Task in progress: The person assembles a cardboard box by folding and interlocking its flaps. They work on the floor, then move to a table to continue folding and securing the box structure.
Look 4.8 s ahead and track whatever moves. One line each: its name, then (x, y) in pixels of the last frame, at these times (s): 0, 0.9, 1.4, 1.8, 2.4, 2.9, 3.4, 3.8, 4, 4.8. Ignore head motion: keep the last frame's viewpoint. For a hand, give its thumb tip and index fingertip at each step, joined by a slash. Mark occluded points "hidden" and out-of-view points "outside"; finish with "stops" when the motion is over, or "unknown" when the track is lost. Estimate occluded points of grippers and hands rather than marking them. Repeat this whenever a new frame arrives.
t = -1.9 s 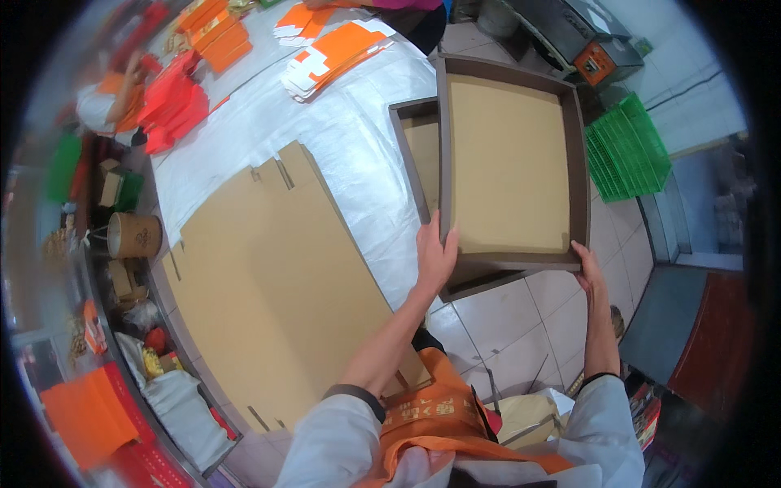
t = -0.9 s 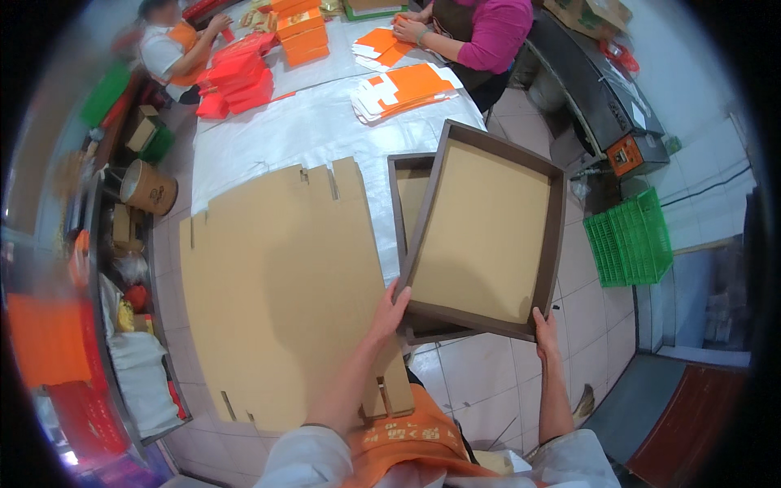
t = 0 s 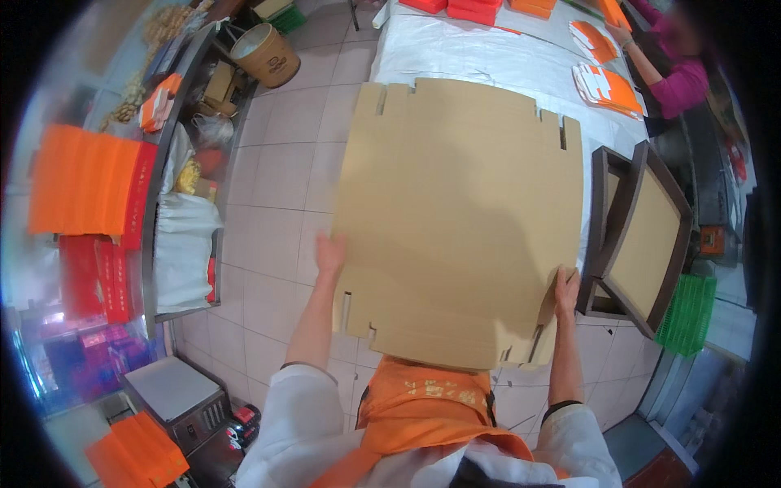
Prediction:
foldable cardboard tray blank: (454, 220) (447, 236) (448, 233) (457, 237) (454, 249) (446, 262) (449, 267) (448, 256) stops
left hand: (346, 235)/(326, 229) (333, 261)/(334, 250) (371, 258)/(361, 244) (384, 262)/(371, 249) (350, 337)/(375, 314) (349, 345)/(371, 316) (340, 326)/(359, 316) (404, 342)/(411, 334) (446, 347)/(473, 343) (446, 343)/(480, 345)
right hand: (562, 268)/(578, 267) (562, 298)/(563, 283) (544, 281)/(544, 271) (527, 286)/(536, 280) (533, 275)/(546, 259) (536, 362)/(520, 348) (531, 347)/(531, 337) (499, 344)/(493, 336) (497, 347)/(492, 339) (487, 344)/(491, 342)

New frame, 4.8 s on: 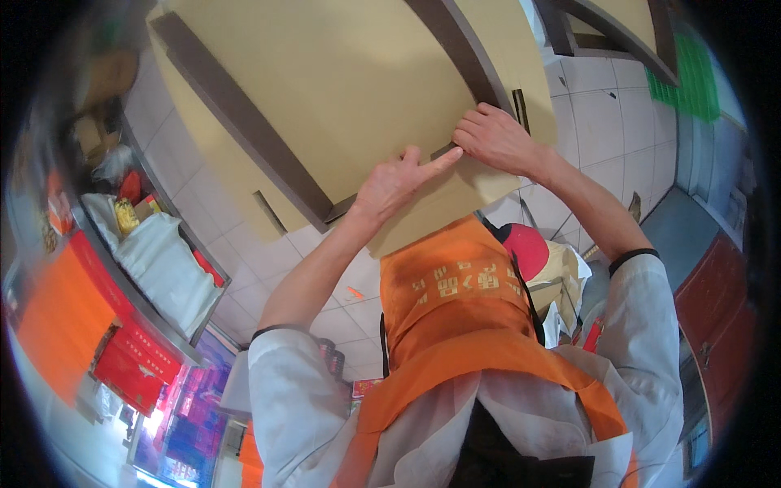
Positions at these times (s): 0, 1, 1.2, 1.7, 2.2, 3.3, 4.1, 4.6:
foldable cardboard tray blank: (342, 71) (334, 66) (332, 67) (352, 65) (334, 42) (363, 83) (344, 111) (354, 127)
left hand: (412, 173)/(456, 153) (422, 163)/(444, 135) (402, 132)/(410, 114) (377, 195)/(370, 175) (353, 206)/(333, 197) (369, 247)/(348, 230) (232, 80)/(238, 79) (233, 74)/(221, 91)
right hand: (466, 148)/(470, 142) (477, 164)/(452, 147) (479, 158)/(452, 136) (471, 155)/(460, 134) (490, 125)/(489, 123) (493, 193)/(475, 159) outside outside

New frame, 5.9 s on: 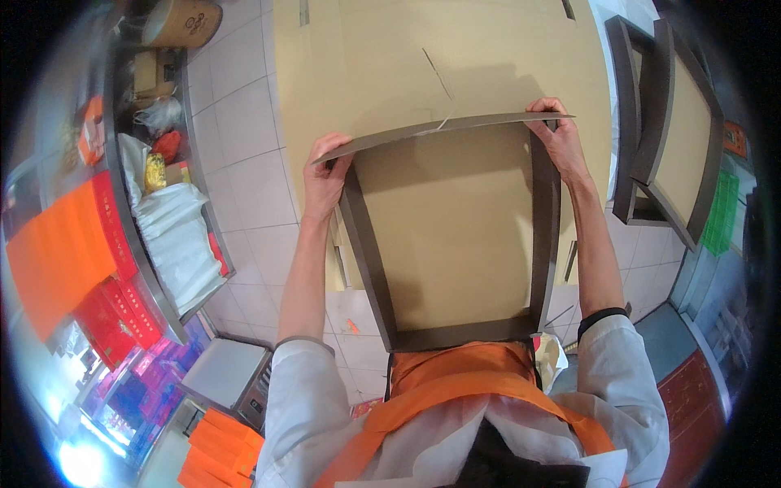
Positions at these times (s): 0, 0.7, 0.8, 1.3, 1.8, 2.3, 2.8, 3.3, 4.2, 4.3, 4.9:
foldable cardboard tray blank: (449, 234) (454, 247) (454, 247) (450, 242) (448, 239) (447, 241) (447, 245) (446, 240) (483, 200) (551, 164) (730, 235)
left hand: (352, 152)/(347, 141) (359, 188)/(360, 170) (375, 179)/(371, 153) (395, 155)/(380, 135) (339, 152)/(346, 142) (359, 145)/(360, 133) (365, 140)/(362, 129) (399, 94)/(389, 85) (381, 305)/(360, 278) (405, 279)/(388, 240) (631, 183)/(647, 163)
right hand: (528, 116)/(532, 111) (544, 131)/(534, 112) (546, 138)/(532, 109) (515, 137)/(505, 110) (541, 117)/(532, 105) (521, 123)/(516, 102) (458, 94)/(453, 57) (467, 89)/(464, 49) (543, 306)/(561, 291) (580, 306)/(595, 298) (695, 321)/(693, 311)

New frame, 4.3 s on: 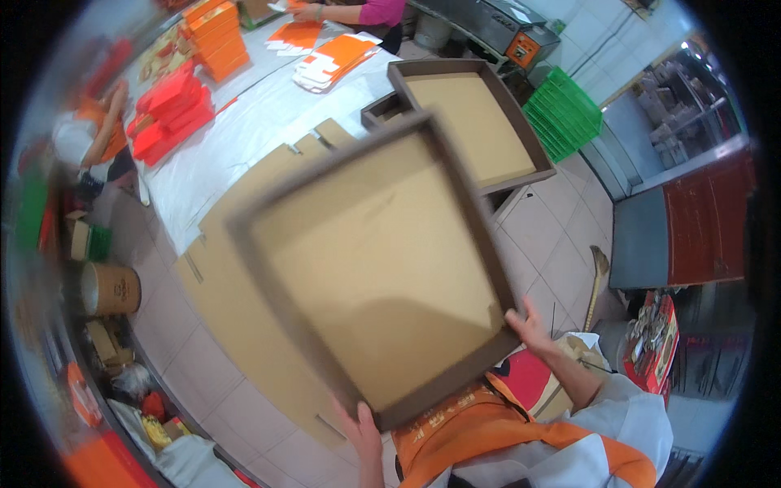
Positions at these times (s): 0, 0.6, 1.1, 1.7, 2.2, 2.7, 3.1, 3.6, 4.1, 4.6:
brown cardboard tray: (473, 122) (459, 131) (457, 186) stops
foldable cardboard tray blank: (378, 268) (552, 127) (469, 122) (478, 121) (471, 152) (463, 132) (475, 120) stops
foldable cardboard tray blank: (244, 293) (244, 293) (244, 293) (244, 293) (244, 293) (244, 293) (244, 293) (316, 306) (309, 317) (306, 344)
left hand: (357, 404)/(331, 389) (459, 207)/(456, 182) (445, 240)/(443, 216) (357, 359)/(345, 348) (462, 223)/(432, 211) (487, 165)/(458, 178) (370, 344)/(353, 344) (284, 384)/(269, 389) (271, 406)/(262, 391) (300, 437)/(291, 429)
right hand: (506, 313)/(519, 294) (603, 200)/(598, 197) (524, 181)/(529, 179) (542, 170)/(540, 166) (578, 138)/(571, 127) (538, 102)/(534, 91) (545, 101)/(550, 91) (465, 243)/(474, 231) (465, 253)/(466, 238) (446, 285)/(441, 269)

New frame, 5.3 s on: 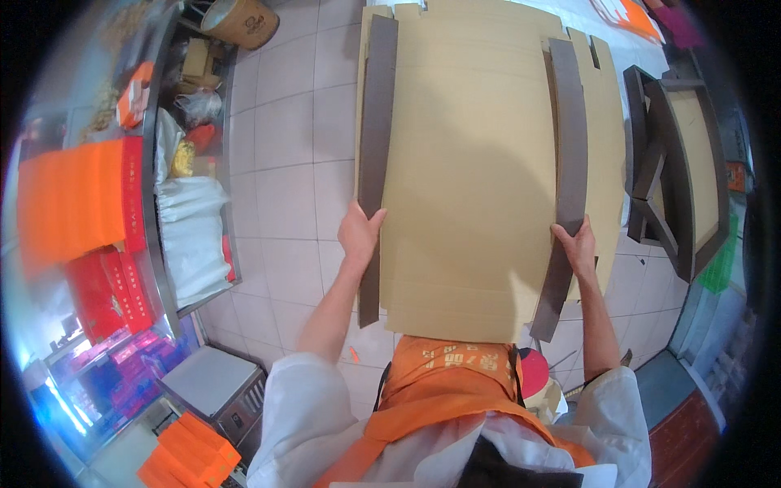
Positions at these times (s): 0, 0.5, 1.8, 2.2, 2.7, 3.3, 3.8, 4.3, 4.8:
foldable cardboard tray blank: (470, 177) (478, 189) (479, 204) (480, 203) (483, 196) (482, 187) (479, 187) (468, 181) (468, 191)
left hand: (385, 216)/(358, 201) (381, 256)/(397, 233) (420, 300)/(422, 292) (422, 300)/(420, 293) (488, 284)/(522, 280) (492, 274)/(532, 275) (500, 279)/(533, 279) (482, 255)/(479, 235) (457, 304)/(452, 295)
right hand: (557, 227)/(571, 211) (567, 222)/(579, 199) (569, 248)/(571, 223) (573, 293)/(562, 277) (549, 274)/(553, 270) (571, 301)/(572, 296) (536, 304)/(534, 291) (532, 291)/(527, 271) (535, 288)/(530, 275)

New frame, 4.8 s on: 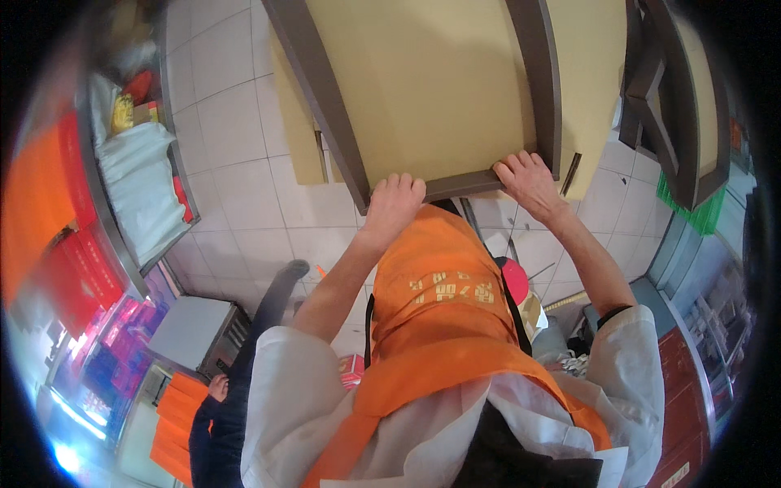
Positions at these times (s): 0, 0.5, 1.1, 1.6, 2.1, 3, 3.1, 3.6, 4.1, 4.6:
foldable cardboard tray blank: (421, 73) (429, 42) (442, 100) (453, 114) (455, 113) (450, 116) (448, 115) (452, 122) stops
left hand: (417, 206)/(410, 196) (377, 203)/(371, 187) (336, 47)/(303, 26) (351, 20)/(350, 12) (357, 8)/(340, 16) (341, 25)/(326, 17) (341, 25)/(327, 17) (331, 41)/(330, 26) (372, 40)/(361, 14) (361, 21)/(362, 16)
right hand: (512, 188)/(504, 171) (536, 173)/(529, 168) (546, 53)/(577, 29) (527, 15)/(516, 9) (521, 6)/(531, 17) (538, 23)/(544, 14) (539, 21)/(542, 14) (536, 29)/(539, 15) (547, 49)/(526, 9) (530, 17)/(524, 10)

